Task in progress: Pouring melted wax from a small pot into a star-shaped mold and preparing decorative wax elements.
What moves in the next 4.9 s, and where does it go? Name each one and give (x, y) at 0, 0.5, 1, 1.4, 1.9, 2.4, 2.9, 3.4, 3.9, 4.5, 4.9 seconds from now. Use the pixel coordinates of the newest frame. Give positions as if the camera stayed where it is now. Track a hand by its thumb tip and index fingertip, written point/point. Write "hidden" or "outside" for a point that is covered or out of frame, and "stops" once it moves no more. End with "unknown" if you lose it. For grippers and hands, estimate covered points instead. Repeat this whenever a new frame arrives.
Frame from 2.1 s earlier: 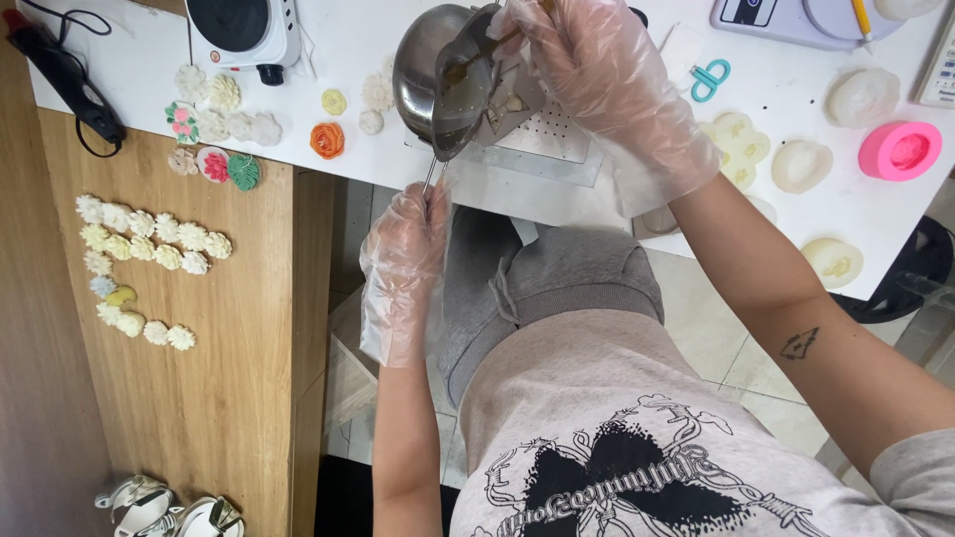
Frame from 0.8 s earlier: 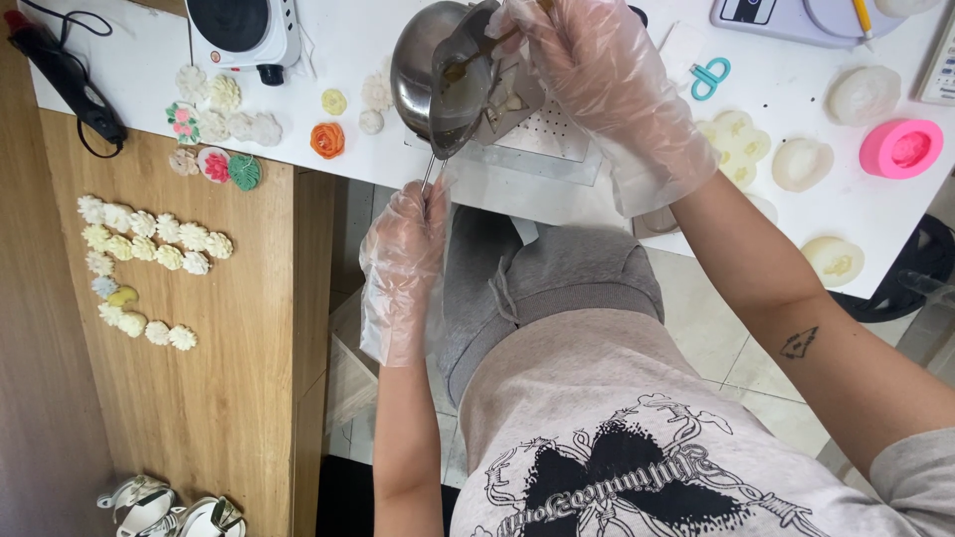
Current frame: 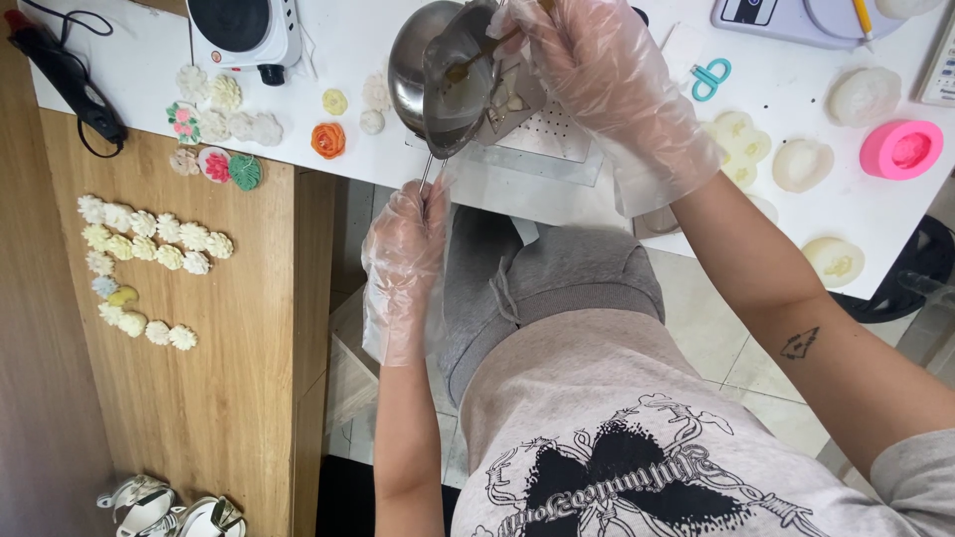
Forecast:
small steel melting pot: (442, 75) (441, 74) (447, 62) (457, 51) (461, 46) (466, 48) (458, 48) (462, 57) (479, 69) (486, 74) (486, 75)
long gold spoon: (500, 43) (502, 41) (507, 32) (512, 22) (515, 18) (520, 17) (518, 17) (521, 30) (536, 47) (543, 43) (545, 44)
left hand: (436, 186)/(427, 200) (442, 190)/(429, 200) (444, 180)/(432, 190) (453, 166)/(441, 186) (455, 161)/(442, 179) (457, 166)/(446, 177) (452, 162)/(441, 175) (458, 173)/(446, 183) (469, 188)/(457, 201) (472, 192)/(460, 207) (473, 190)/(460, 210)
right hand: (518, 8)/(514, 31) (529, 10)/(517, 30) (538, 3)/(526, 12) outside/(531, 9) outside/(537, 6) outside/(544, 2) outside/(539, 3) outside/(548, 7) (579, 11)/(564, 25) (574, 20)/(557, 33) (580, 18)/(560, 35)

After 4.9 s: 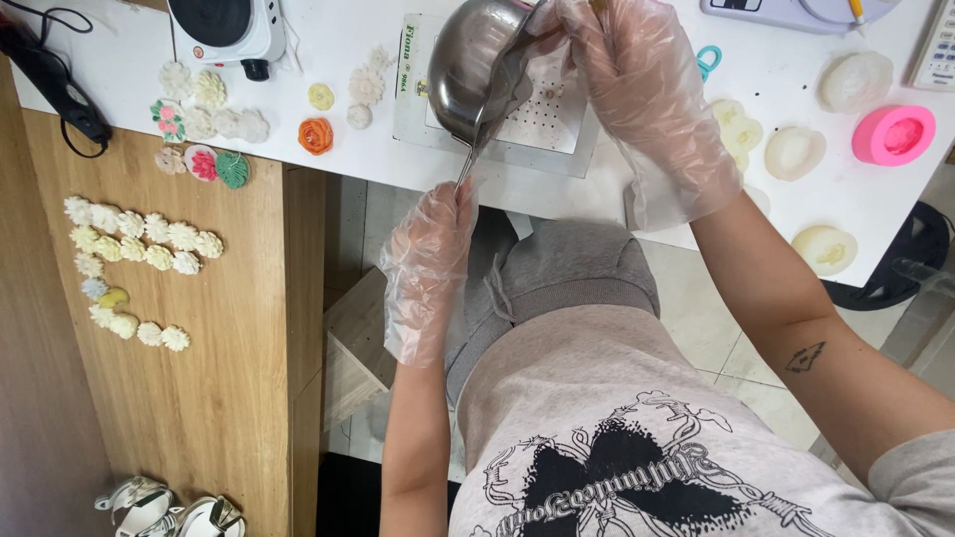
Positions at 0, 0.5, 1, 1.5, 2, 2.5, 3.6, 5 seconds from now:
small steel melting pot: (479, 72) (480, 70) (475, 70) (428, 68) (386, 59) (400, 73) (430, 77) (447, 74)
long gold spoon: (537, 39) (538, 39) (534, 41) (492, 35) (454, 28) (459, 53) (480, 54) (496, 49)
left hand: (467, 188)/(455, 208) (466, 190)/(454, 205) (467, 188)/(455, 203) (443, 177)/(437, 210) (409, 173)/(410, 208) (418, 188)/(414, 217) (433, 190)/(424, 210) (439, 191)/(430, 209)
right hand: (572, 12)/(553, 30) (573, 11)/(556, 29) (569, 14)/(551, 32) outside/(513, 13) outside (479, 15)/(471, 37) (506, 20)/(498, 31) (518, 30)/(508, 28)

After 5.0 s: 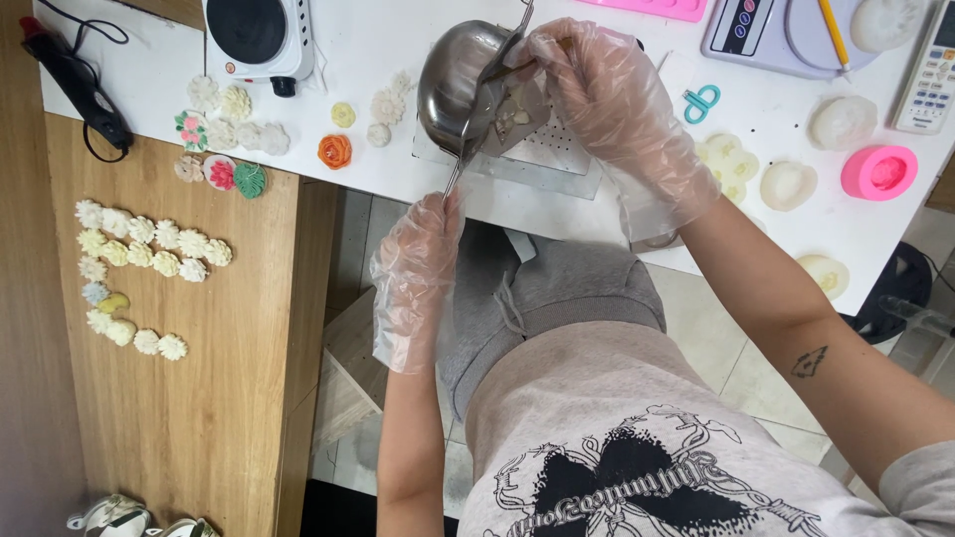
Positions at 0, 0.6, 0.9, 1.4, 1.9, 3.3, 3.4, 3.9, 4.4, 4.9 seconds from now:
small steel melting pot: (466, 88) (426, 78) (380, 79) (232, 65) (220, 31) (220, 11) (219, 6) (225, 7) (196, 11) (213, 22)
long gold spoon: (516, 66) (502, 56) (473, 27) outside outside outside outside outside outside outside
left hand: (452, 197)/(442, 214) (443, 190)/(440, 219) (415, 186)/(422, 211) (305, 163)/(319, 166) (277, 106)/(297, 125) (271, 90)/(282, 105) (273, 90)/(283, 104) (275, 91)/(286, 106) (238, 87)/(258, 95) (188, 122)/(177, 130)
right hand: (538, 49)/(528, 47) (540, 27)/(522, 46) (527, 5)/(498, 8) outside outside outside outside outside (381, 30)/outside (393, 19)/outside

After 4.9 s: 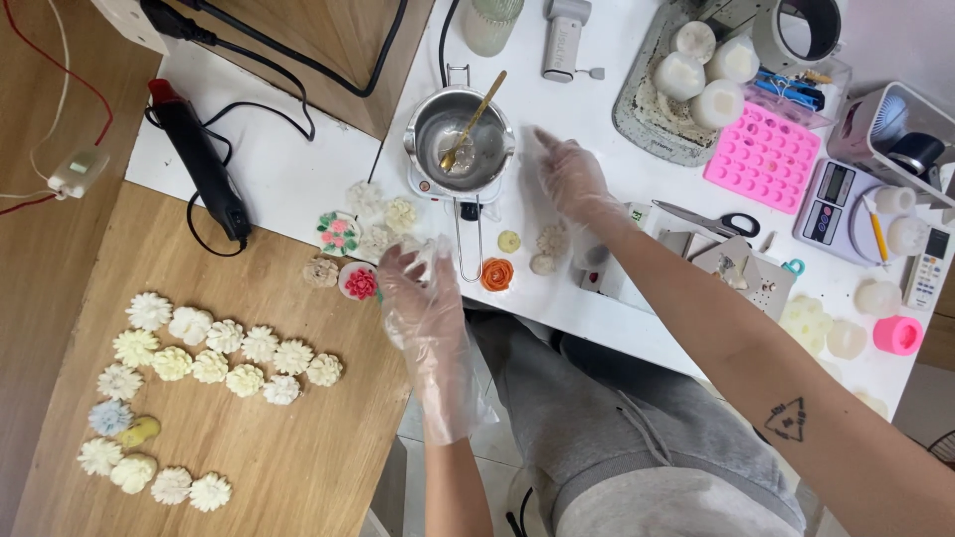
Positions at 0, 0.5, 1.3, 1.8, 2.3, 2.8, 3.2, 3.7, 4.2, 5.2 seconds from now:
yellow craft knife: (877, 233) (877, 233) (877, 233) (877, 233) (877, 233) (848, 229) (824, 273) (699, 309) (606, 285) (582, 286)
left hand: (448, 249)/(400, 246) (411, 299)/(384, 297) (447, 291)/(427, 284) (603, 293)/(575, 277) (726, 308)/(693, 286) (828, 316)/(783, 298) (830, 277)/(816, 273) (684, 323)/(703, 282) (584, 310)/(597, 258) (589, 299)/(562, 248)
right hand: (555, 169)/(539, 138) (533, 154)/(526, 149) (452, 166)/(477, 164) (883, 205)/(776, 197) (885, 263)/(906, 244) (839, 244)/(867, 216) (844, 308)/(897, 223) (809, 272)/(715, 243) (700, 269)/(622, 246) (700, 263)/(630, 233)

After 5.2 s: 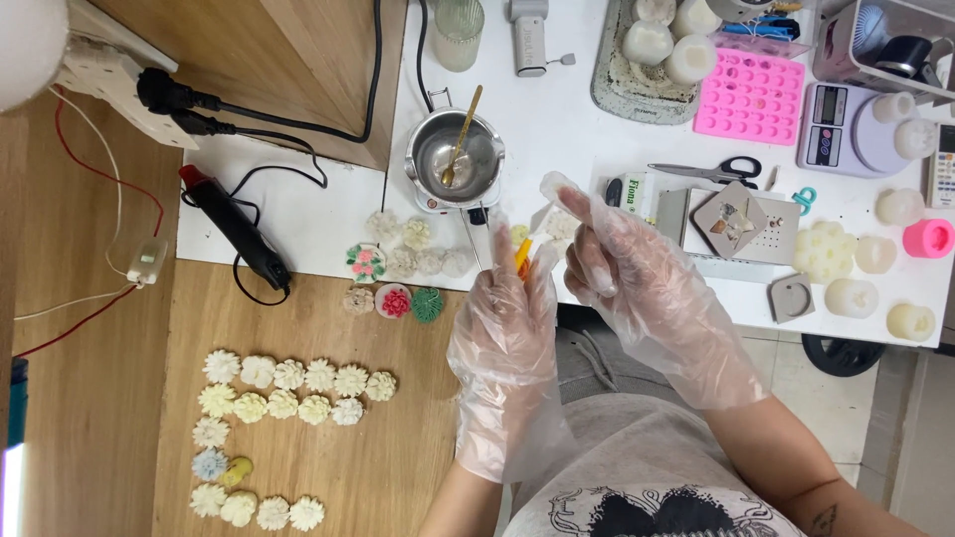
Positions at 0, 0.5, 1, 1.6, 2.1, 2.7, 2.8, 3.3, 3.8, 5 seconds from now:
yellow craft knife: (522, 254) (531, 253) (555, 252) (541, 135) (525, 136) (525, 166) (530, 170) (544, 162) (531, 161) (534, 153)
left hand: (538, 264)/(494, 223) (534, 269)/(524, 244) (572, 269)/(561, 242) (581, 321)/(556, 299) (597, 317)/(578, 296) (593, 308)/(581, 293) (594, 307)/(580, 292) (593, 276)/(564, 267) (561, 186)/(522, 197) (567, 138)/(497, 161)
right hand: (606, 213)/(557, 197) (576, 271)/(572, 211) (575, 263)/(555, 241) (552, 130)/(555, 130) (533, 133)/(528, 126) (535, 164)/(532, 165) (539, 166)/(536, 167) (553, 163)/(557, 163) (538, 160)/(539, 156) (554, 155)/(553, 150)

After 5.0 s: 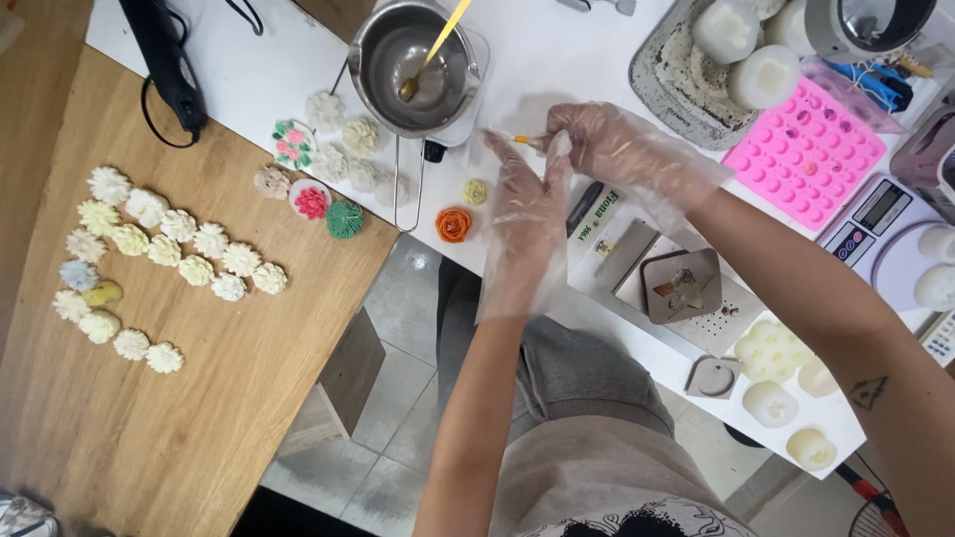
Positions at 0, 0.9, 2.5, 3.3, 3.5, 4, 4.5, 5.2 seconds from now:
yellow craft knife: (527, 140) (338, 325) outside outside (943, 421) (945, 431) stops
left hand: (564, 145)/(477, 133) (318, 151)/(414, 133) unknown
right hand: (552, 152)/(554, 145) (452, 160)/(472, 159) (685, 391)/(684, 376) (776, 300)/(776, 288) (740, 281)/(743, 275) (738, 291)/(751, 279) (726, 303)/(741, 303) (745, 308)/(752, 290)

